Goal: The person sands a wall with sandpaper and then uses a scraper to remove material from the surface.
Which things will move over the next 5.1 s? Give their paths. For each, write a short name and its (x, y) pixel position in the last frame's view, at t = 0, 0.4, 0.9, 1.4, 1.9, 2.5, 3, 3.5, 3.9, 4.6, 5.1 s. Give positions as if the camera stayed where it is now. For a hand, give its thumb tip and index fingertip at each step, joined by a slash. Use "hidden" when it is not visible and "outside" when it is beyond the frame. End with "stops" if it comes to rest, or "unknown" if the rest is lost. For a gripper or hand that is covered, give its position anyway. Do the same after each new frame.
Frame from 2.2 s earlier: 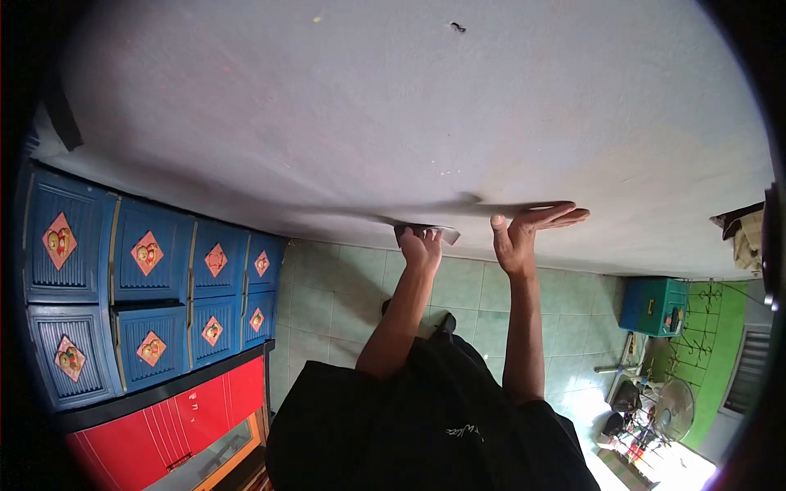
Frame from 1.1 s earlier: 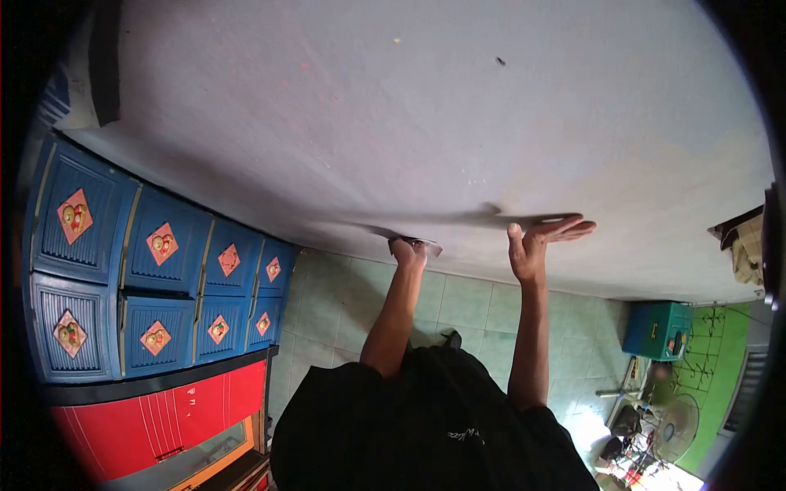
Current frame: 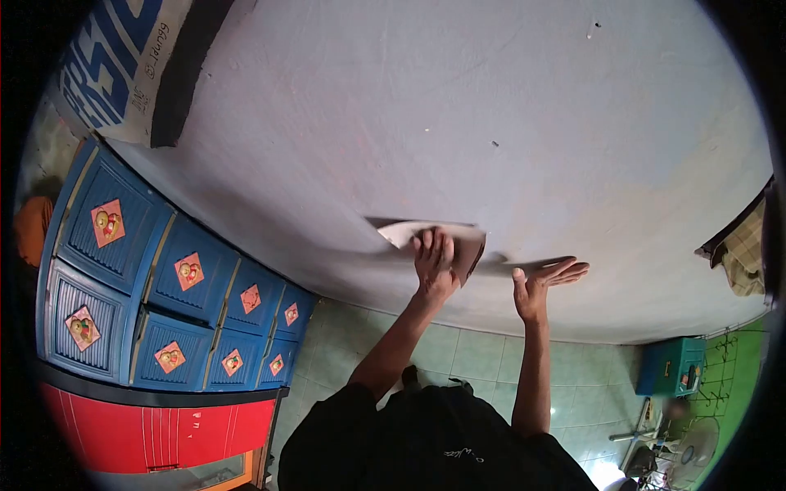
sheet of sandpaper: (436, 243) (438, 236) (446, 208) (445, 214) (443, 221) (435, 253) (417, 243) (396, 213) (375, 177) (342, 80) outside
left hand: (457, 257)/(446, 235) (457, 250)/(455, 233) (467, 239)/(466, 215) (467, 243)/(463, 219) (464, 248)/(458, 224) (452, 262)/(448, 240) (439, 250)/(436, 226) (422, 221)/(418, 193) (412, 192)/(408, 160) (383, 113)/(369, 58) (354, 19)/outside

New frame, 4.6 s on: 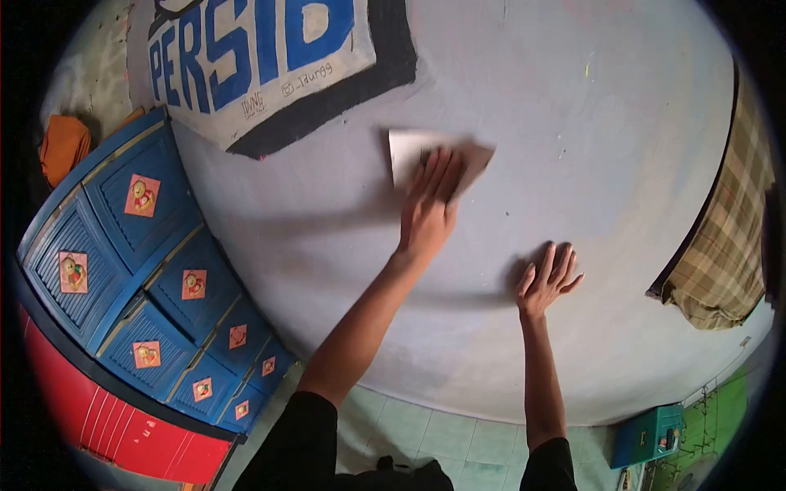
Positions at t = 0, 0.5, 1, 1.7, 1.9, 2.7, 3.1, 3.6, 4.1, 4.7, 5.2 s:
sheet of sandpaper: (438, 161) (441, 96) (428, 90) (417, 142) (429, 97) (470, 185) (495, 201) (532, 185) (533, 196) (490, 205) (453, 272)
left hand: (453, 185)/(457, 154) (460, 133)/(458, 94) (449, 115)/(446, 85) (440, 148)/(439, 120) (451, 129)/(448, 100) (480, 203)/(487, 173) (502, 213)/(514, 187) (536, 201)/(554, 174) (535, 209)/(552, 186) (499, 224)/(505, 200) (461, 280)/(464, 261)

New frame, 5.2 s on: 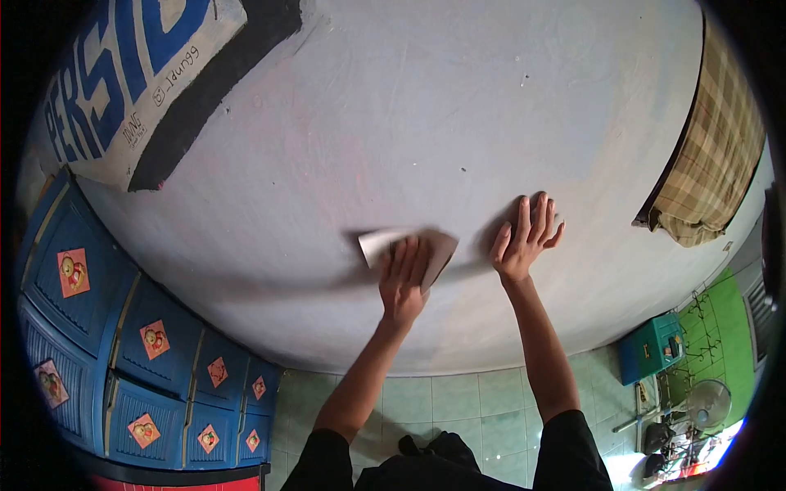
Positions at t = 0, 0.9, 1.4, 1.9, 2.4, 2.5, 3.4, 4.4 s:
sheet of sandpaper: (410, 252) (386, 265) (366, 256) (345, 242) (329, 225) (347, 255) (329, 229) (360, 257)
left hand: (423, 258)/(420, 235) (401, 268)/(392, 247) (390, 259)/(376, 236) (377, 245)/(358, 218) (367, 231)/(345, 205) (379, 261)/(361, 239) (368, 241)/(351, 216) (389, 273)/(376, 249)

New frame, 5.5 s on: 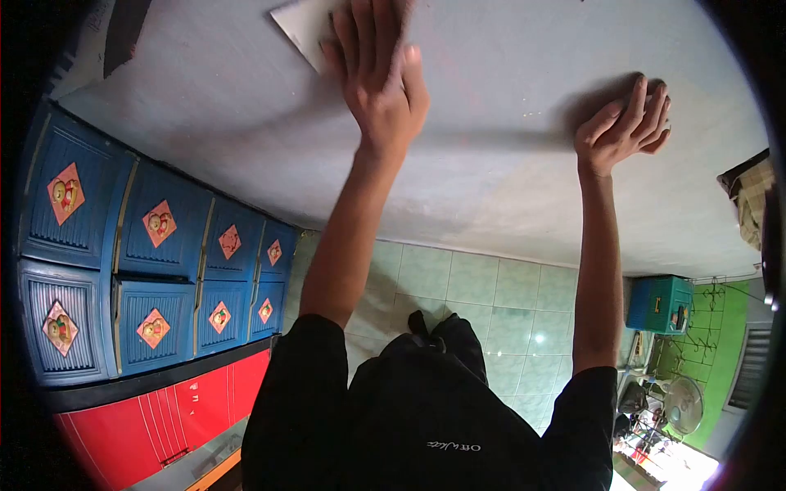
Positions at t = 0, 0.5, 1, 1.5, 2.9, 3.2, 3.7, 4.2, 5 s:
sheet of sandpaper: (346, 27) (391, 42) (434, 107) (372, 84) (363, 108) (374, 137) (369, 134) (360, 135) (329, 81)
left hand: (414, 54)/(400, 10) (451, 76)/(430, 37) (464, 131)/(449, 101) (420, 106)/(395, 74) (387, 122)/(375, 98) (397, 143)/(378, 121) (391, 146)/(367, 125) (379, 133)/(364, 121) (357, 101)/(353, 98)

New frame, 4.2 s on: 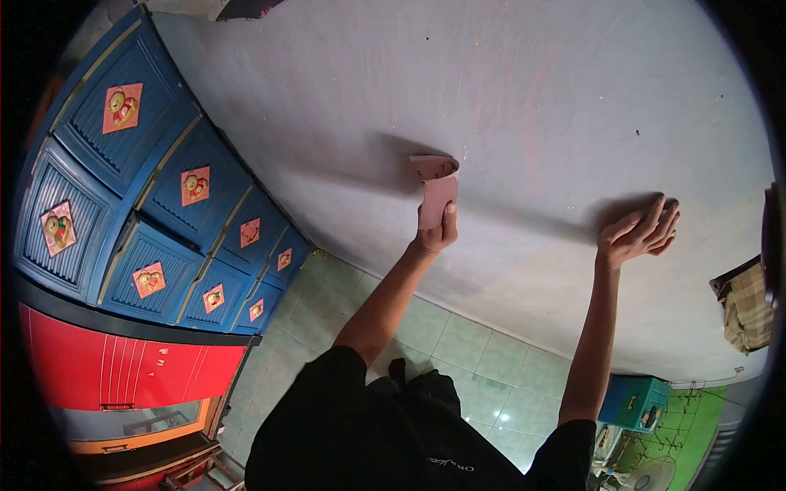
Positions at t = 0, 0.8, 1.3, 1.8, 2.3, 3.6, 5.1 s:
sheet of sandpaper: (437, 184) (435, 132) (428, 148) (416, 157) (378, 142) (417, 236) (455, 264)
left hand: (451, 188)/(446, 174) (448, 157)/(453, 155) (445, 167)/(436, 148) (436, 178)/(423, 154) (411, 153)/(388, 130) (425, 228)/(411, 221) (456, 253)/(439, 242)

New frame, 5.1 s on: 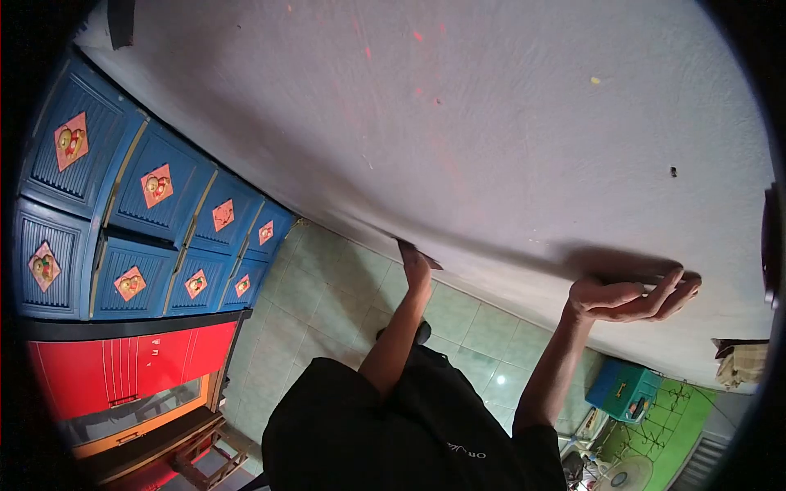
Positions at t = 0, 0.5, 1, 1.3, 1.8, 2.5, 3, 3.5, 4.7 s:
sheet of sandpaper: (418, 255) (415, 255) (416, 256) (423, 260) (425, 262) (413, 258) (417, 260) (392, 248) (378, 242)
left hand: (418, 244)/(401, 229) (416, 243)/(400, 229) (413, 240)/(403, 230) (425, 245)/(408, 233) (424, 248)/(412, 234) (411, 248)/(406, 248) (418, 242)/(409, 238) (389, 227)/(387, 222) (376, 232)/(379, 222)
right hand: (635, 292)/(680, 266) (634, 290)/(679, 265) (636, 292)/(678, 265) (636, 292)/(680, 267) (634, 291)/(678, 266) (634, 293)/(679, 265) (635, 292)/(677, 267) (550, 304)/(607, 317) (505, 258)/(538, 251)

